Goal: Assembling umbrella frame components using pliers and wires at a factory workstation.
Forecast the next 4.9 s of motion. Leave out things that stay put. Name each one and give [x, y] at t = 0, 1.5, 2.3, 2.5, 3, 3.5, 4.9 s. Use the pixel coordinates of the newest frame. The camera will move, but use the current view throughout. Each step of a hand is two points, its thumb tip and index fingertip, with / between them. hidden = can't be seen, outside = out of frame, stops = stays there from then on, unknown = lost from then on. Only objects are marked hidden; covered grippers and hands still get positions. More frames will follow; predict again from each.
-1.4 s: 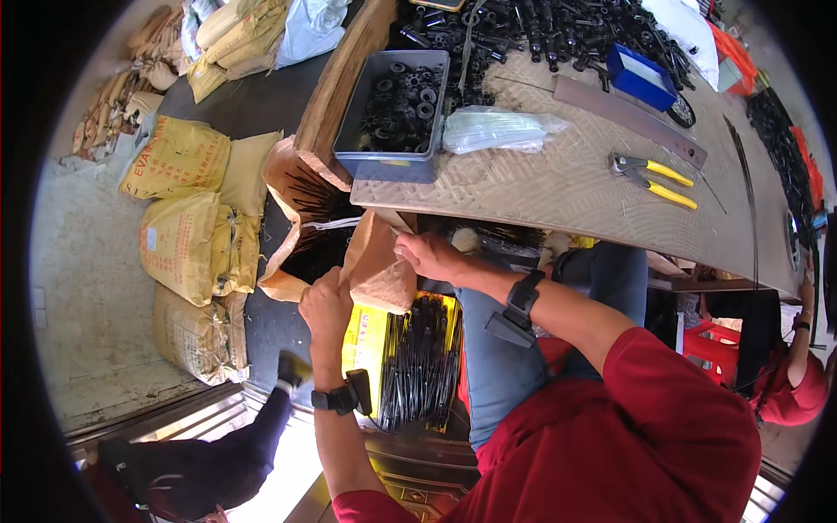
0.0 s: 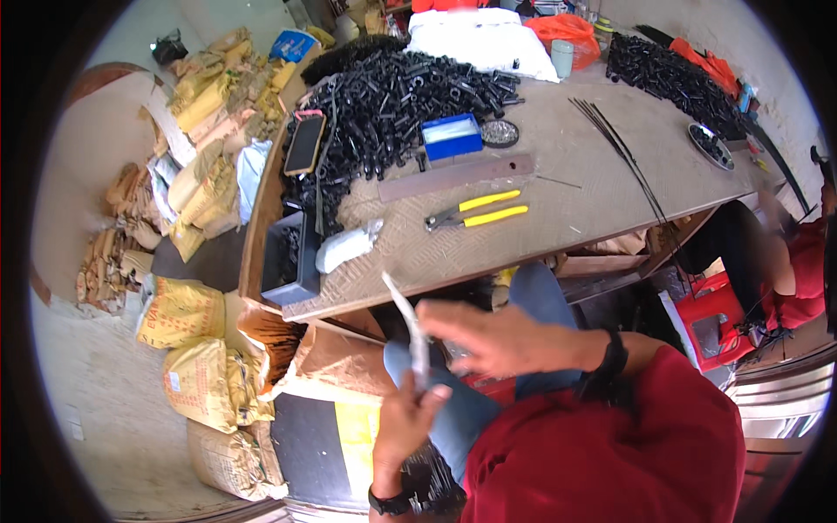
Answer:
brown paper sack: [314, 356] [276, 344] [294, 334] [286, 339] [288, 346] [291, 348] [305, 340]
white plastic tie strip: [409, 327] [342, 107] [342, 107] [342, 107] [342, 107] [342, 107] hidden
bundle of black umbrella ribs: hidden [283, 341] [283, 341] [283, 341] [283, 341] [283, 341] [337, 367]
left hand: [436, 387]/[428, 381] [323, 394]/[313, 380] [286, 370]/[271, 360] [276, 350]/[247, 349] [282, 383]/[270, 384] [281, 378]/[267, 386] [244, 362]/[247, 367]
right hand: [459, 366]/[428, 320] [373, 378]/[354, 368] [353, 380]/[354, 373] [351, 383]/[349, 378] [342, 366]/[338, 367] [345, 378]/[344, 376] [302, 339]/[305, 338]

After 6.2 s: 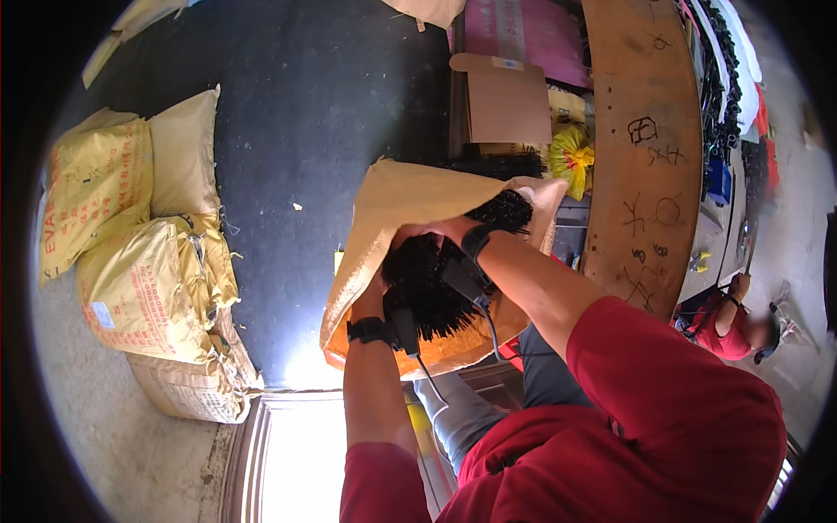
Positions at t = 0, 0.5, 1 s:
left hand: [372, 243]/[397, 252] [389, 237]/[414, 235] [408, 259]/[411, 247]
right hand: [390, 249]/[401, 243] [393, 245]/[388, 248] [407, 276]/[405, 278]

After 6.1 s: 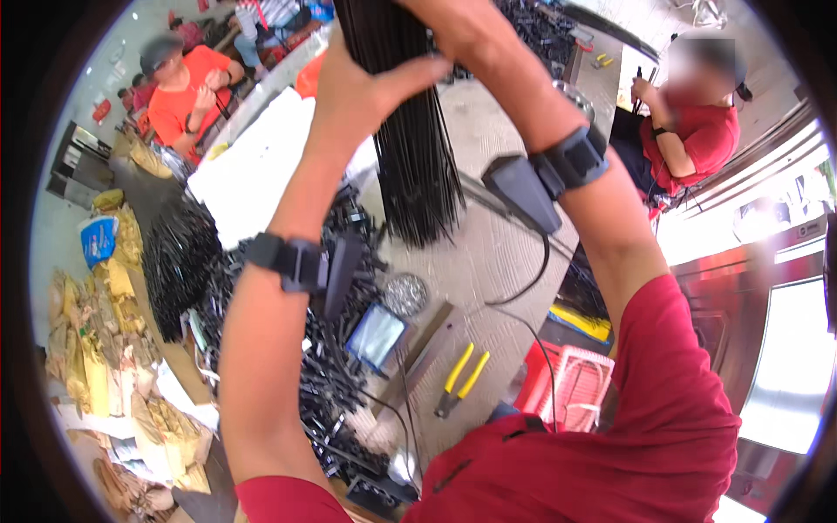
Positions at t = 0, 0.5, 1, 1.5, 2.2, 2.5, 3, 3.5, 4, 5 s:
bundle of black umbrella ribs: [405, 111] [382, 133] [447, 193] [500, 246] [493, 248] [493, 248] [493, 248] [493, 248] [493, 248] [484, 263]
single black umbrella rib: [407, 405] [406, 426] [410, 408] [412, 426] [423, 422] [419, 436] [397, 414] [406, 200] [494, 201] hidden
left hand: [426, 62]/[398, 27] [374, 148]/[324, 87] [415, 466]/[405, 473] [419, 459]/[410, 462] [402, 483]/[400, 482] [398, 504]/[396, 499] outside outside outside outside
right hand: outside [307, 22]/[319, 22] unknown

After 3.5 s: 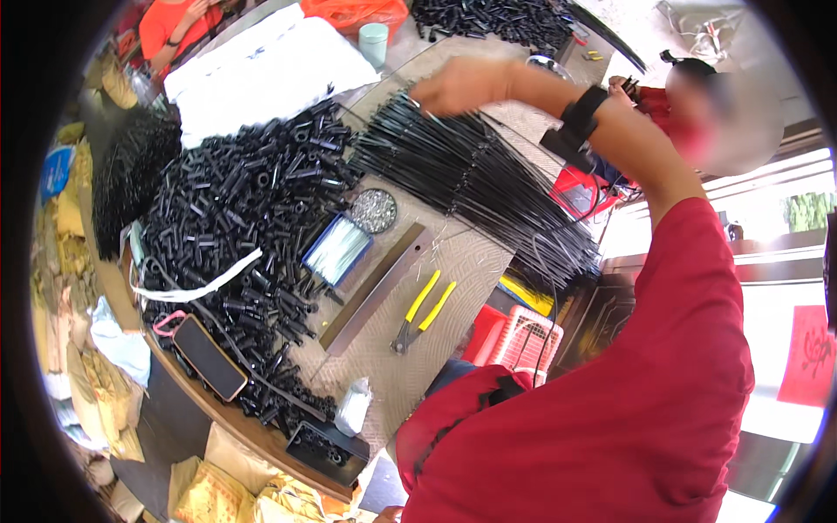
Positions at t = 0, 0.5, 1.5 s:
single black umbrella rib: [416, 94] [534, 87] hidden
left hand: [403, 507]/[396, 501] [381, 501]/[377, 492] [393, 496]/[388, 484]
right hand: [449, 102]/[444, 99] [595, 26]/[582, 8] [466, 184]/[443, 177]

